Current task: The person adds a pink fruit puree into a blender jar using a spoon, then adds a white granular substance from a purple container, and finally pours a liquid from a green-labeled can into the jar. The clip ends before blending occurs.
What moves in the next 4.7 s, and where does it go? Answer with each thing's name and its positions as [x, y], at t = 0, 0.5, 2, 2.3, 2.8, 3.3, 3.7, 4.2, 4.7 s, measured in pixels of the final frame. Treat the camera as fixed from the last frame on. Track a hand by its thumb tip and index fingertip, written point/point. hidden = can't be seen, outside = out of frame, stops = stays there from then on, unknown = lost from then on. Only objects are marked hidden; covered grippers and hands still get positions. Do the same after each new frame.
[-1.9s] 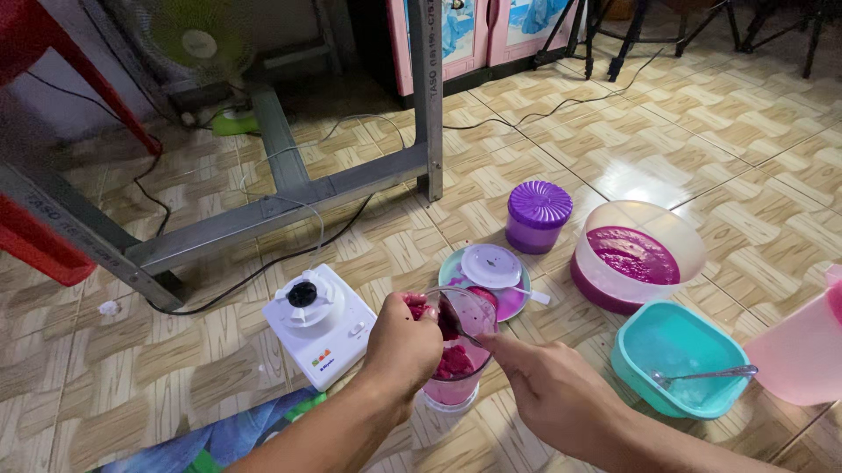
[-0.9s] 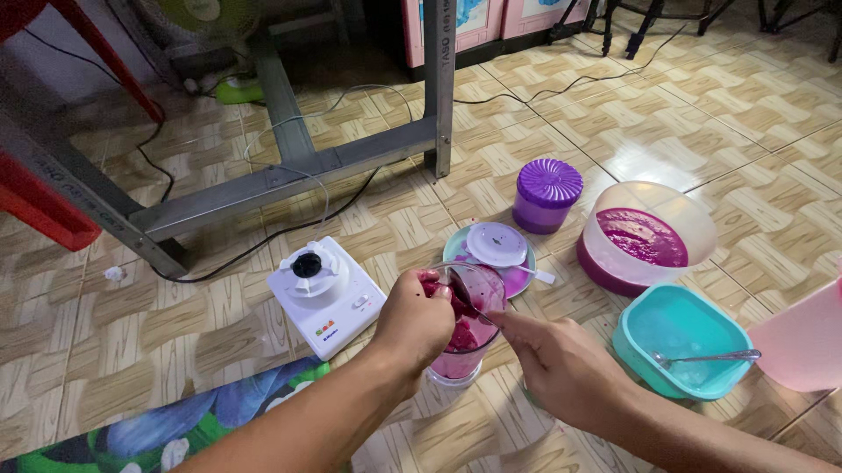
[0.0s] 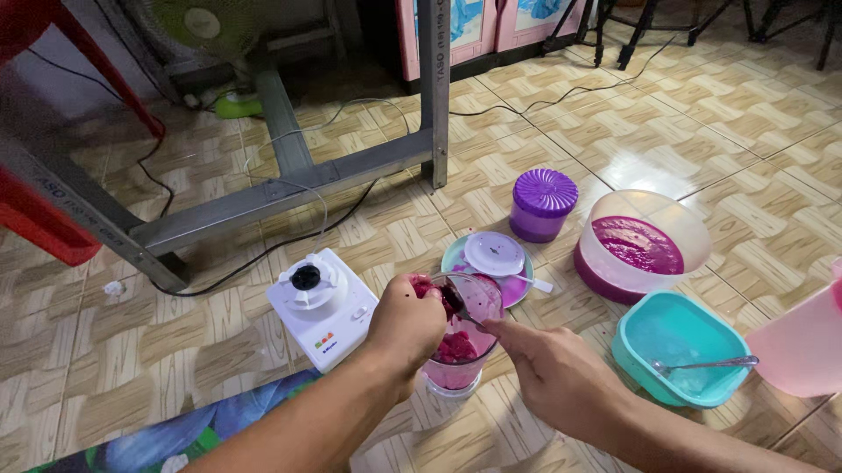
metal spoon: [468, 317] [467, 313] [462, 322] [466, 306] [457, 295] [459, 303] [466, 297] [456, 301] [453, 291]
piece of red dragon fruit: [426, 289] [423, 296] [432, 291] [439, 288] [434, 299] stops
left hand: [437, 289]/[433, 283] [444, 313]/[456, 304] [448, 302]/[456, 297] [463, 297]/[480, 300] [446, 302]/[449, 287] [443, 305]/[446, 298] [442, 301]/[443, 294] [440, 298]/[445, 290] [436, 304]/[433, 281]
right hand: [515, 353]/[483, 321] [512, 347]/[484, 312] [504, 361]/[476, 333] [489, 341]/[476, 318] [478, 324]/[471, 298] [480, 330]/[477, 312] [484, 320]/[482, 306] [484, 335]/[473, 312] [471, 320]/[473, 304]

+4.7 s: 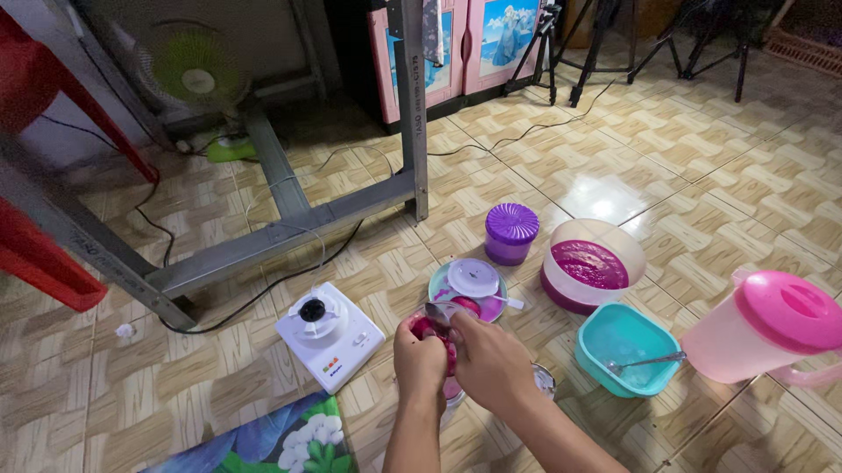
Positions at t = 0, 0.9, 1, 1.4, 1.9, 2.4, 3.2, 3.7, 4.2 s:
metal spoon: [442, 319] [449, 326] [445, 329] [448, 333] [447, 329] [457, 328] [447, 324] [448, 328] [445, 321]
left hand: [429, 330]/[425, 311] [432, 321]/[419, 309] [430, 325]/[426, 314] [431, 327]/[423, 320] [433, 324]/[436, 316] [430, 323]/[423, 311] [433, 335]/[444, 321] [439, 327]/[437, 325] [438, 332]/[447, 326]

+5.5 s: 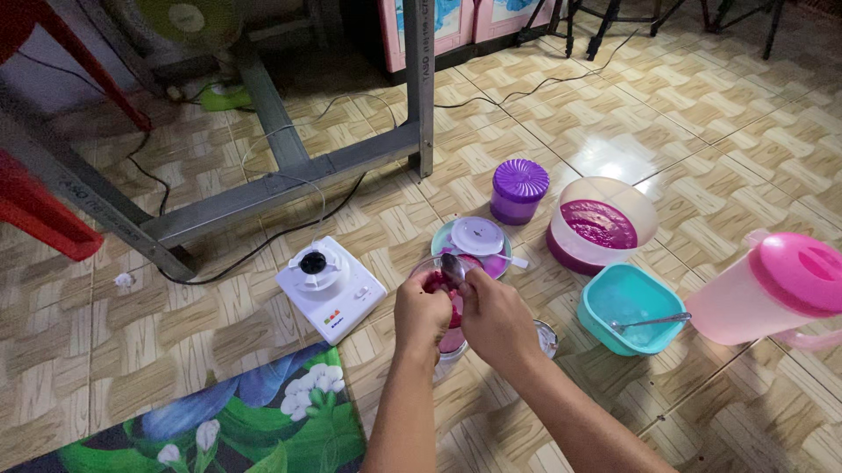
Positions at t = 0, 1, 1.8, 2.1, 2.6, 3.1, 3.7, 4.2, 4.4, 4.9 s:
metal spoon: [458, 277] [455, 278] [455, 272] [448, 278] [455, 284] [461, 275] [442, 292] [458, 288] [460, 294] [467, 290]
left hand: [445, 288]/[452, 277] [444, 288]/[453, 275] [435, 289]/[445, 270] [438, 289]/[447, 272] [435, 288]/[442, 274] [442, 253]/[463, 275] [400, 249]/[429, 268] [414, 253]/[439, 270] [419, 253]/[444, 261] [436, 251]/[457, 257]
right hand: [464, 287]/[467, 288] [464, 296]/[465, 288] [464, 289]/[464, 281] [460, 300]/[456, 284] [463, 294]/[465, 290] [470, 298]/[466, 292] [457, 309]/[451, 307] [465, 291]/[466, 287] [466, 302]/[463, 293] [473, 299]/[470, 279]

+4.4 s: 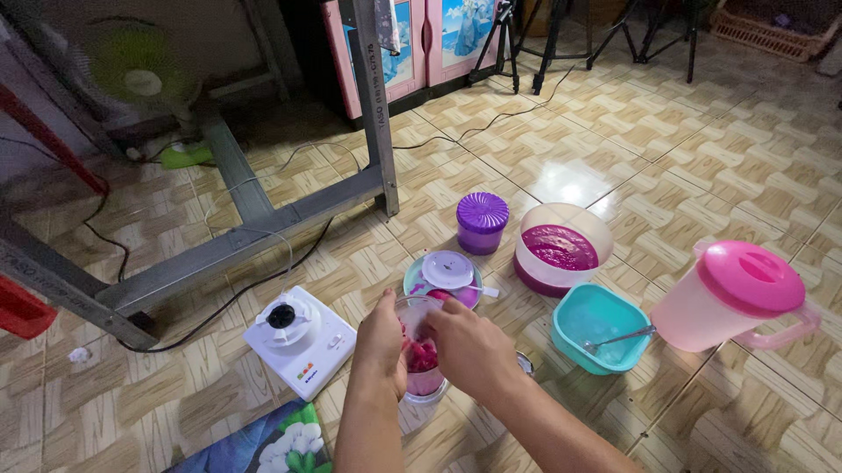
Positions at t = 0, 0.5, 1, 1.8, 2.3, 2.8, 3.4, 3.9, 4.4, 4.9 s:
metal spoon: [429, 331] [436, 326] [435, 328] [426, 324] [433, 349] [434, 345] [468, 295] [535, 265] [533, 266] [524, 271]
left hand: [386, 294]/[412, 298] [402, 290]/[424, 293] [390, 292]/[404, 299] [388, 289]/[403, 293] [385, 296]/[393, 307] [383, 297]/[392, 307] [392, 287]/[399, 293] [480, 275]/[454, 270] [440, 293]/[421, 291] [455, 297]/[424, 287]
right hand: [436, 339]/[433, 330] [443, 335]/[437, 315] [443, 334]/[444, 323] [435, 331]/[436, 323] [445, 359]/[442, 350] [449, 356]/[443, 346] [478, 298]/[478, 299] [538, 264]/[537, 260] [539, 270]/[534, 271] [532, 275]/[527, 276]

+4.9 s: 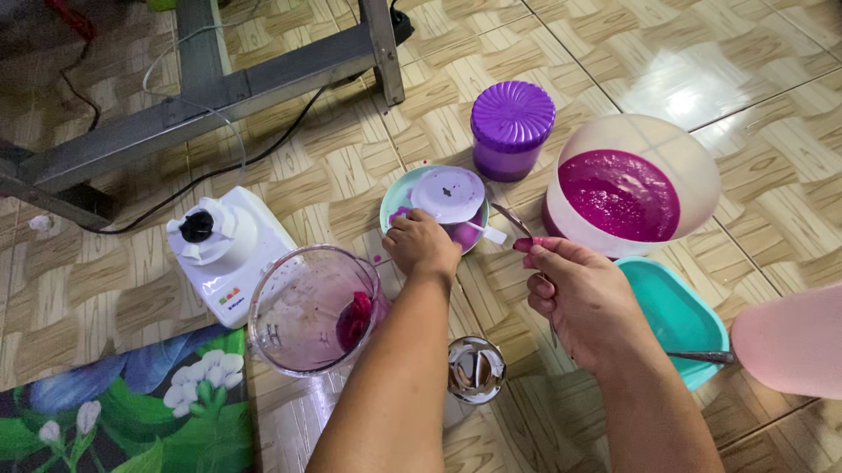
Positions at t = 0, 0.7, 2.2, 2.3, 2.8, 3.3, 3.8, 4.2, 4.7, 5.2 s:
metal spoon: [529, 238] [534, 238] [524, 220] [525, 218] [494, 206] [513, 210] [506, 156] [370, 185] [330, 310] [323, 307]
piece of red dragon fruit: hidden hidden [471, 214] [471, 210] [445, 207] [450, 233] [443, 210] [277, 265] [300, 313] [295, 301]
pale lavender blender lid: [447, 194] [474, 198] [508, 202] [507, 199] [469, 192] [434, 200] stops
left hand: [445, 238]/[408, 218] [440, 239]/[427, 208] [467, 192]/[464, 190] [468, 191]/[465, 188] [449, 195]/[443, 190] [454, 223]/[446, 216] [481, 197]/[460, 197] [301, 223]/[309, 213] [318, 287]/[328, 270] [316, 288]/[325, 265]
right hand: [539, 248]/[532, 247] [542, 248]/[534, 249] [515, 226]/[534, 214] [518, 222]/[534, 218] [484, 216]/[498, 201] [504, 212]/[512, 204] [503, 166]/[497, 176] [380, 199]/[395, 205] [340, 327]/[347, 316] [350, 335]/[337, 319]

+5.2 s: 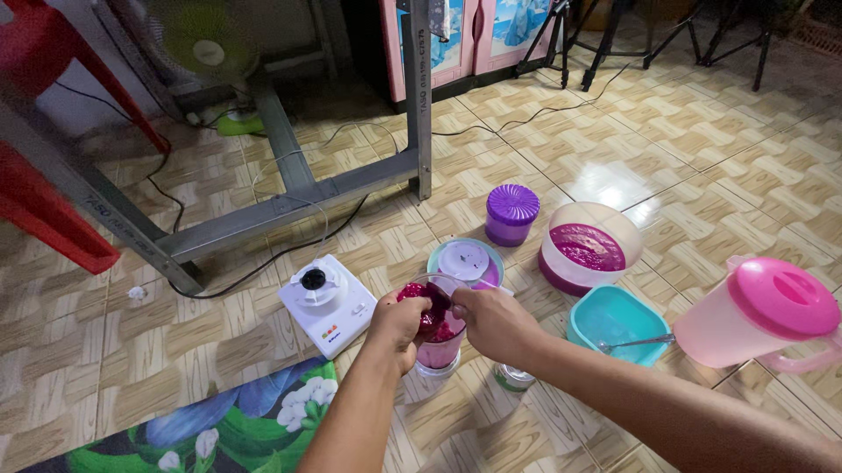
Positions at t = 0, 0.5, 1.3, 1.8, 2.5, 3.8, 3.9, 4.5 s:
metal spoon: [449, 301] [450, 297] [448, 294] [449, 300] [454, 317] [446, 306] [447, 308] [452, 302]
left hand: [429, 300]/[428, 290] [431, 311]/[437, 299] [434, 308]/[445, 297] [438, 304]/[442, 296] [431, 293]/[419, 276] [430, 298]/[428, 289] [433, 297]/[429, 290] [434, 300]/[438, 294]

